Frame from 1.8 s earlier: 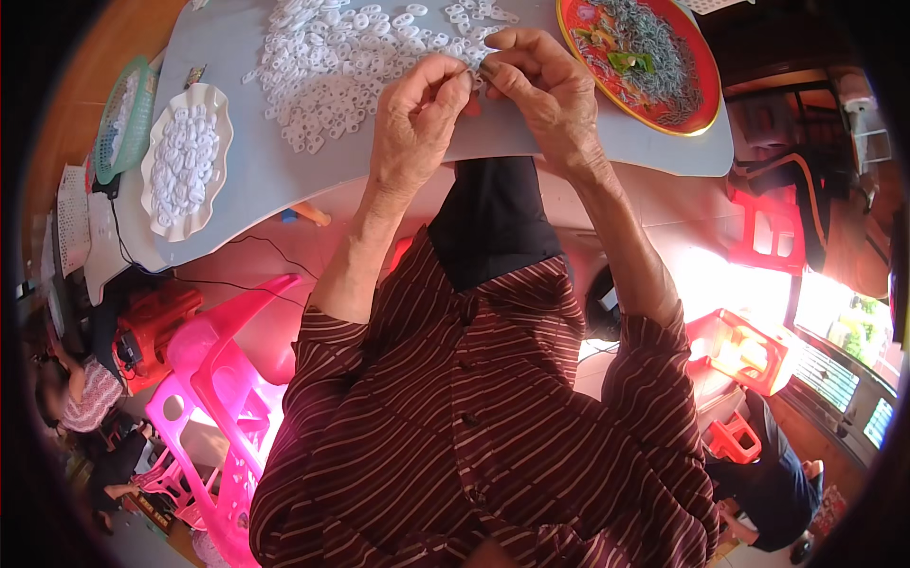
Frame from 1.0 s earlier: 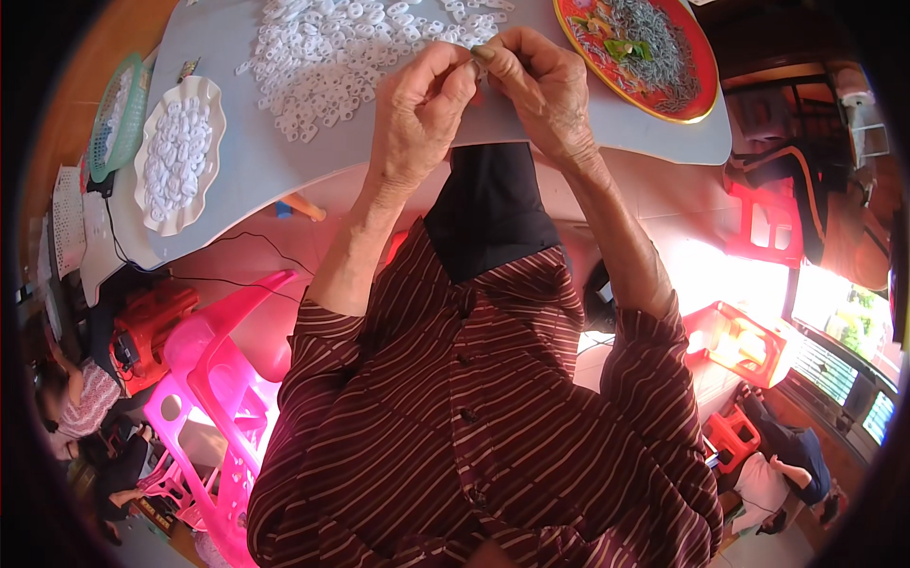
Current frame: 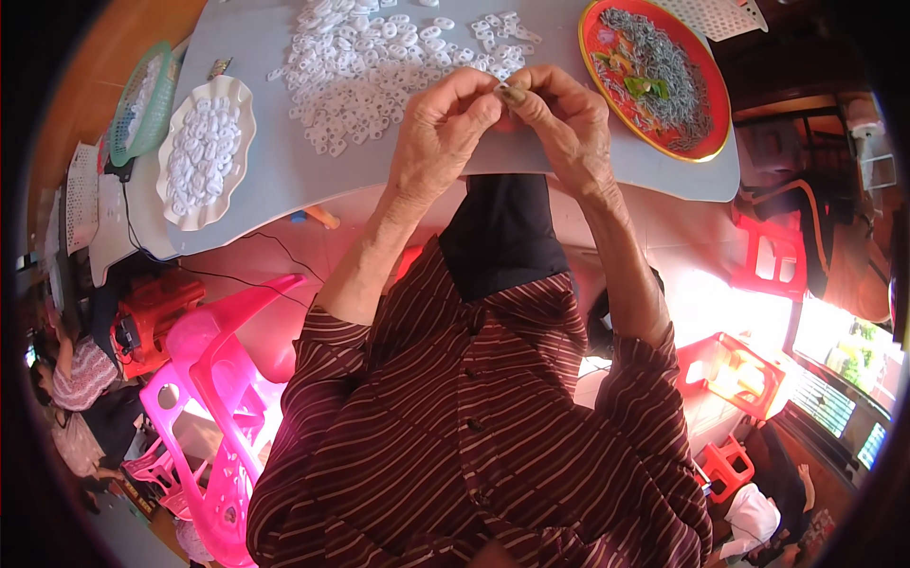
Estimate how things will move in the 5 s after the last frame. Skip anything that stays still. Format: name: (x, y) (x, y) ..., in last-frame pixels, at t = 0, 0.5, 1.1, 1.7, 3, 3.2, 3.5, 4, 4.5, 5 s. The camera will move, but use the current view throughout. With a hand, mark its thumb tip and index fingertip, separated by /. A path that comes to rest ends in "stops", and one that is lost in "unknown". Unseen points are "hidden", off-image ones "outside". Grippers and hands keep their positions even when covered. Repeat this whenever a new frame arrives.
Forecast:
small white plastic piece with holes: (502, 89) (508, 91) (525, 76) (523, 79) (514, 85) (515, 82) (517, 80) (507, 84) (503, 91) (504, 92)
white oval plastic cap: hidden hidden (489, 51) (511, 74) (507, 66) (514, 62) (520, 67) (507, 76) (503, 84) (505, 85)
left hand: (495, 100)/(498, 101) (447, 21)/(447, 10) (479, 53)/(478, 47) (503, 82)/(498, 70) (495, 58)/(496, 54) (502, 58)/(501, 57) (511, 63)/(508, 57) (491, 67)/(487, 77) (489, 76)/(483, 85) (488, 79)/(483, 85)
right hand: (512, 92)/(506, 93) (513, 89)/(511, 93) (529, 77)/(518, 74) (534, 75)/(520, 73) (521, 91)/(525, 63) (523, 90)/(525, 58) (524, 87)/(526, 55) (507, 98)/(510, 64) (498, 104)/(501, 74) (494, 103)/(501, 80)

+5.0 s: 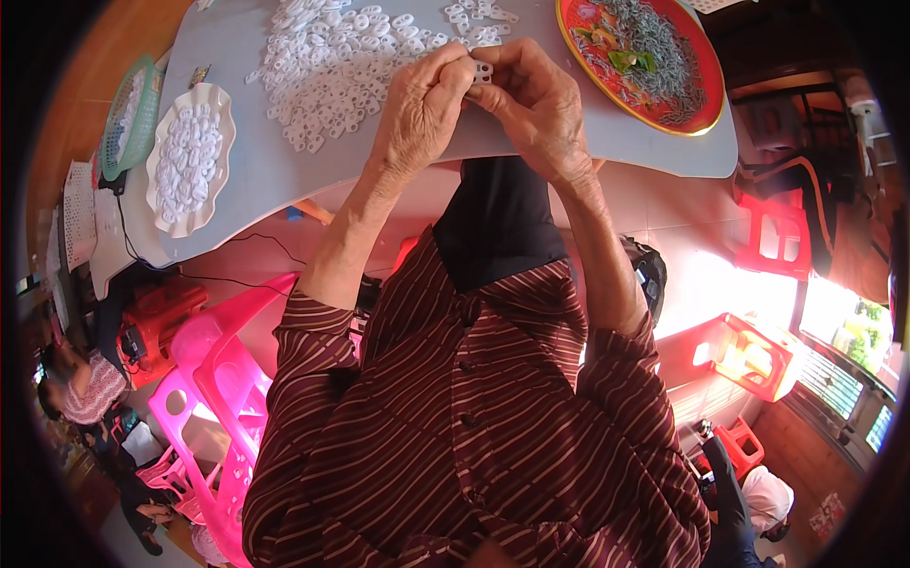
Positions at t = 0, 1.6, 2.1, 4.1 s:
left hand: (464, 63)/(460, 70) (441, 71)/(451, 101) (453, 70)/(455, 103) (449, 66)/(461, 71)
right hand: (472, 87)/(478, 63) outside (463, 1)/outside (606, 16)/(599, 9)

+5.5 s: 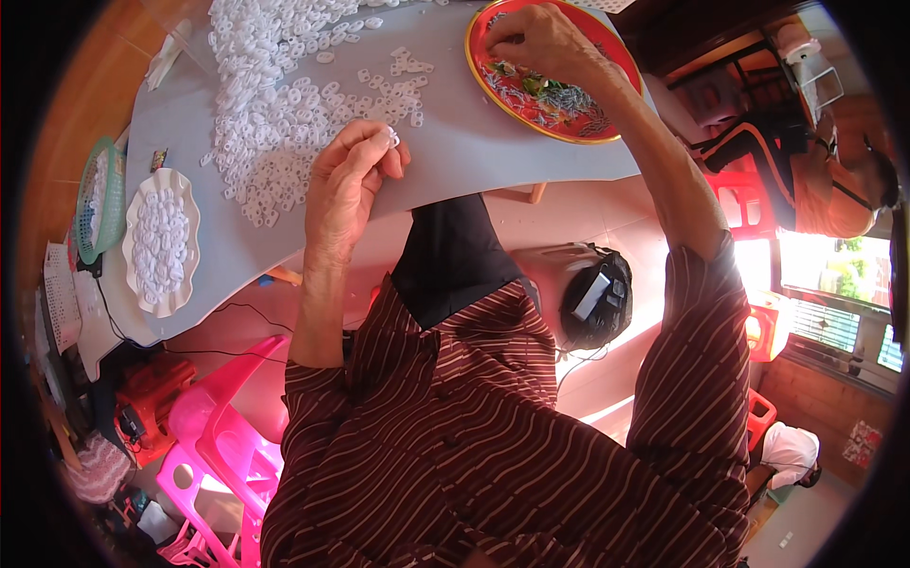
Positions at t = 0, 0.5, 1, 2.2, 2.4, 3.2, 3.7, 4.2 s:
small white plastic piece with holes: (391, 136) (394, 137) (399, 137) (400, 137) (401, 136) (404, 134) (400, 129) (412, 121)
left hand: (382, 135)/(392, 140) (383, 136)/(394, 139) (386, 136)/(396, 140) (397, 139)/(402, 145) (397, 139)/(401, 141) (406, 143)/(406, 140) (398, 139)/(406, 139) (311, 80)/(309, 71)
right hand: (502, 51)/(496, 48) (507, 34)/(505, 31) (499, 41)/(504, 36) (412, 120)/(407, 102) (409, 122)/(406, 103) (411, 120)/(412, 132) (406, 123)/(408, 132) (416, 117)/(415, 122)

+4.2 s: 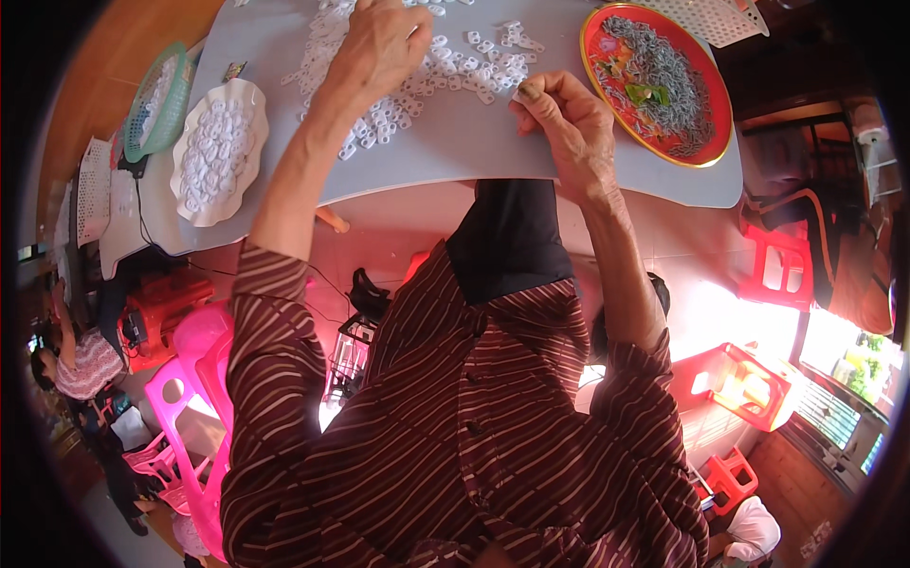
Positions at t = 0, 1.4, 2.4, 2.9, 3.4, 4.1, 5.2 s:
white oval plastic cap: hidden (513, 78) (512, 97) (514, 101) hidden hidden hidden
left hand: (420, 28)/(420, 20) (501, 77)/(499, 77) (505, 83)/(501, 94) (506, 88)/(492, 111) (506, 92)/(501, 114) (474, 89)/(484, 111) (411, 72)/(439, 81)
right hand: (525, 91)/(521, 96) (519, 104)/(523, 71) (502, 112)/(509, 89) (503, 114)/(511, 100) (510, 110)/(514, 102) outside (493, 18)/(489, 13)

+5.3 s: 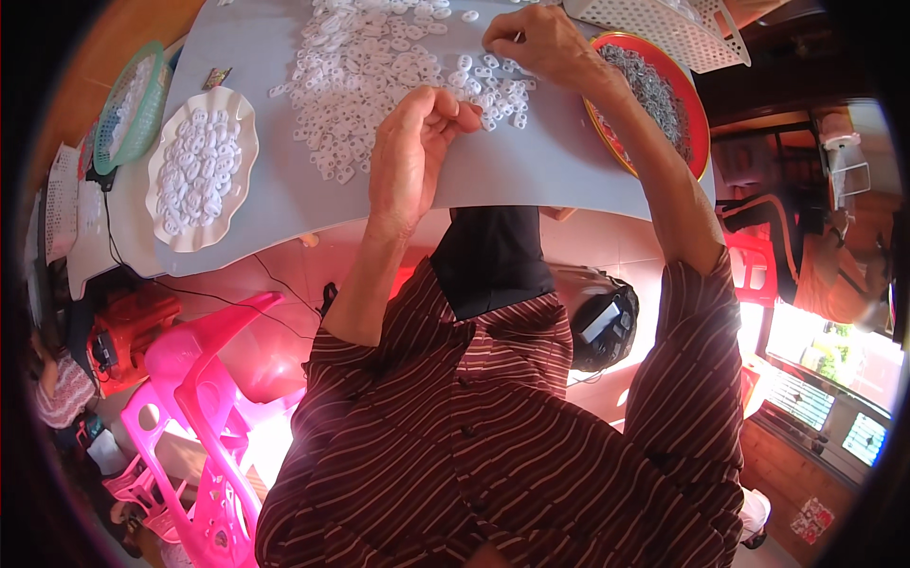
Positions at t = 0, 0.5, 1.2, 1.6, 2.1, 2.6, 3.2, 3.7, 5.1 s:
small white plastic piece with holes: hidden hidden (474, 100) (476, 121) (476, 126) (493, 117) (497, 117) (504, 127) (506, 111)
left hand: (421, 92)/(448, 109) (452, 100)/(473, 126) (471, 101)/(484, 101) (464, 113)/(478, 122) (469, 116)/(478, 129) (485, 116)/(491, 117) (490, 119)/(495, 118) (499, 124)/(498, 129) (446, 53)/(438, 46)
right hand: (496, 47)/(489, 40) (487, 67)/(485, 61) (487, 91)/(485, 86) (600, 68)/(597, 64) (583, 69)/(580, 61) (510, 102)/(500, 99) (509, 106)/(504, 101) (504, 110)/(499, 121) (511, 109)/(503, 115)

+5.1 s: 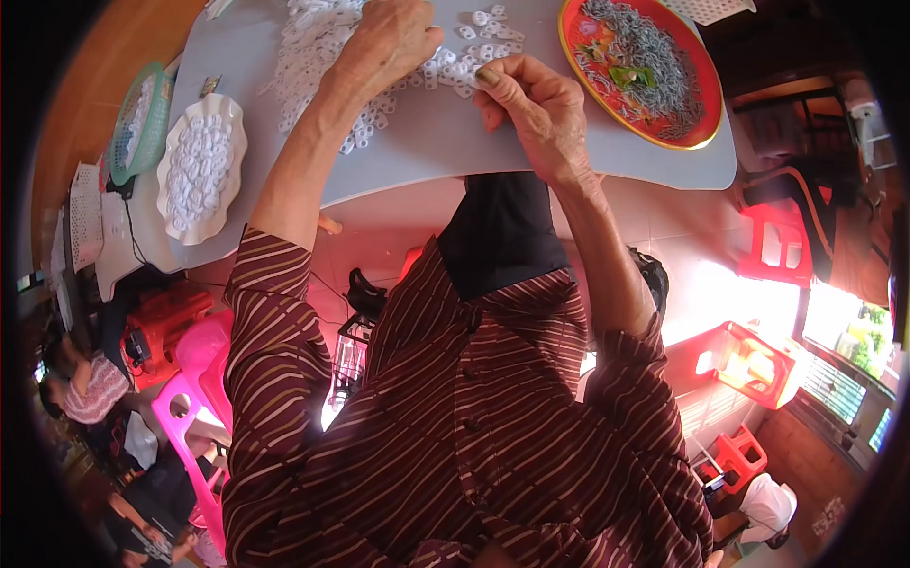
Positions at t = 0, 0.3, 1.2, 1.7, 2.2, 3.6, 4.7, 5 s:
small white plastic piece with holes: (479, 77) (481, 71) (503, 65) (484, 74) (484, 77) (481, 87) (489, 73) hidden
white oval plastic cap: hidden hidden (472, 51) (484, 55) (483, 63) (481, 83) (487, 70) hidden
left hand: (425, 30)/(416, 25) (448, 27)/(439, 22) (461, 53)/(471, 57) (470, 53)/(474, 62) (473, 66)/(459, 77) (461, 80)/(458, 84) (477, 69)/(477, 91) (474, 92)/(477, 120)
right hand: (482, 74)/(478, 82) (484, 74)/(477, 70) (507, 71)/(500, 57) (489, 77)/(498, 50) (488, 82)/(492, 52) (472, 97)/(478, 76) (494, 78)/(485, 71) outside

